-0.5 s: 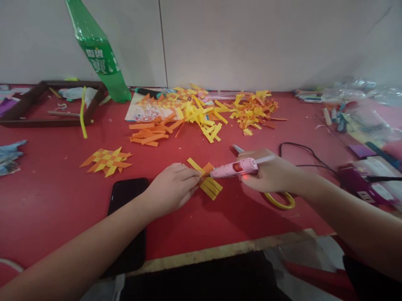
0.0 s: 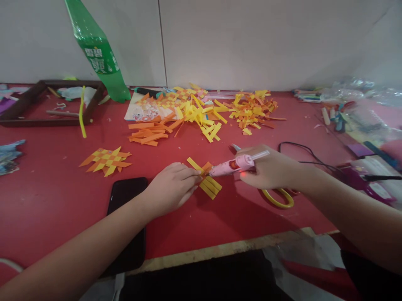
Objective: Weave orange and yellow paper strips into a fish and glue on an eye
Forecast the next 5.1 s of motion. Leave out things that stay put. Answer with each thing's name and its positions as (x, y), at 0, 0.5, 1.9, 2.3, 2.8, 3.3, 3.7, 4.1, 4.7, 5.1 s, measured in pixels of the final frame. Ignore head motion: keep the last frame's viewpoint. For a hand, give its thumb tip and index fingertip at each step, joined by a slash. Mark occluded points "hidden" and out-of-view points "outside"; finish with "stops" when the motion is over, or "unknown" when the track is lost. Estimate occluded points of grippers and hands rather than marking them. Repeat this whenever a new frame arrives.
pink hot glue gun: (235, 166) hidden (232, 157) (242, 142) (244, 146) (252, 157) stops

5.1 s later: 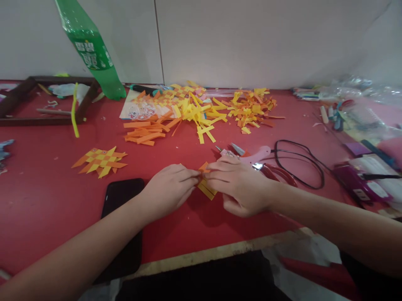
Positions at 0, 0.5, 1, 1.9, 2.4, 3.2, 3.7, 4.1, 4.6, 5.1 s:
pink hot glue gun: (247, 159) (247, 159) (247, 159) (245, 162) (235, 182) (228, 176) (241, 161) (244, 169) stops
left hand: (196, 187)/(199, 182) (195, 186)/(200, 181) (195, 186)/(199, 182) (195, 189)/(199, 180) (194, 189)/(199, 179) (194, 187)/(200, 180) (192, 186)/(199, 179) (194, 190)/(197, 183) (190, 188)/(191, 188) (190, 191)/(192, 190)
right hand: (222, 196)/(209, 191) (226, 191)/(205, 176) (218, 196)/(202, 186) (253, 165)/(244, 159) (239, 183)/(241, 187) (234, 177)/(247, 178) (259, 168)/(245, 155) (219, 193)/(209, 190) (201, 197)/(198, 188) (201, 200)/(198, 193)

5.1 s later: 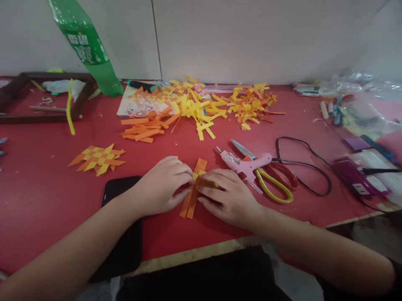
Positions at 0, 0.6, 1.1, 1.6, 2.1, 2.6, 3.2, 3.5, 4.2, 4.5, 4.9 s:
pink hot glue gun: (244, 165) (244, 165) (244, 165) (241, 166) (256, 164) (238, 184) (232, 180) (232, 178) (231, 176) stops
left hand: (189, 187)/(192, 187) (192, 193)/(191, 189) (191, 192)/(195, 183) (190, 194)/(197, 185) stops
right hand: (201, 197)/(198, 190) (204, 196)/(198, 191) (205, 197)/(197, 191) (262, 166)/(244, 153) (266, 171)/(251, 169) (243, 184)/(243, 189) (240, 183)/(248, 182) (241, 182)/(248, 181) (240, 179)/(249, 178) (241, 179)/(249, 182) (241, 177)/(250, 182)

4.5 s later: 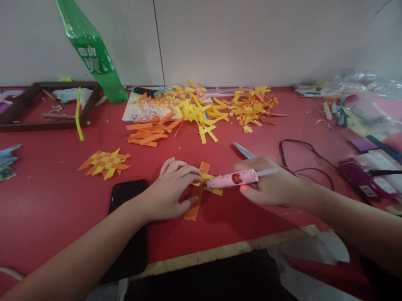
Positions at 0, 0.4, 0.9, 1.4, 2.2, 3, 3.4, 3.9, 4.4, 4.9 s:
pink hot glue gun: (235, 179) (234, 176) (223, 178) (236, 173) (254, 166) stops
left hand: (196, 198)/(203, 186) (195, 197)/(203, 186) (194, 197)/(203, 185) (194, 197)/(202, 183) (192, 194)/(197, 171) (193, 194)/(198, 168) (193, 194)/(197, 170) (192, 196)/(195, 190) (195, 196)/(200, 186) (193, 193)/(200, 188)
right hand: (244, 182)/(252, 185) (245, 179)/(254, 185) (237, 177)/(246, 176) unknown

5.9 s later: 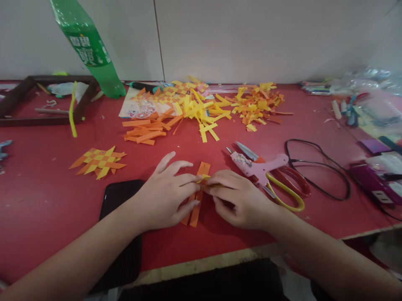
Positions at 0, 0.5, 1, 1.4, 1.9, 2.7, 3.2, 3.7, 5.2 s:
partly woven orange and yellow paper strips: (201, 186) (202, 185) (200, 187) (197, 189) (198, 178) (196, 177) (198, 180) (198, 181) (194, 179)
single orange paper strip: hidden hidden hidden hidden hidden hidden (166, 122) (155, 101) (178, 171)
left hand: (196, 198)/(199, 191) (199, 203)/(199, 193) (195, 189)/(193, 190) (195, 195)/(187, 185) (193, 177)/(185, 166) (186, 191)/(195, 189) (192, 193)/(202, 193) (188, 193)/(203, 193) (187, 167)/(181, 171)
right hand: (216, 197)/(203, 196) (215, 194)/(205, 195) (214, 189)/(208, 188) (212, 186)/(204, 186) (211, 189)/(208, 189) (208, 186)/(203, 188) (178, 125)/(172, 130) (175, 86)/(168, 92) (203, 161)/(215, 175)

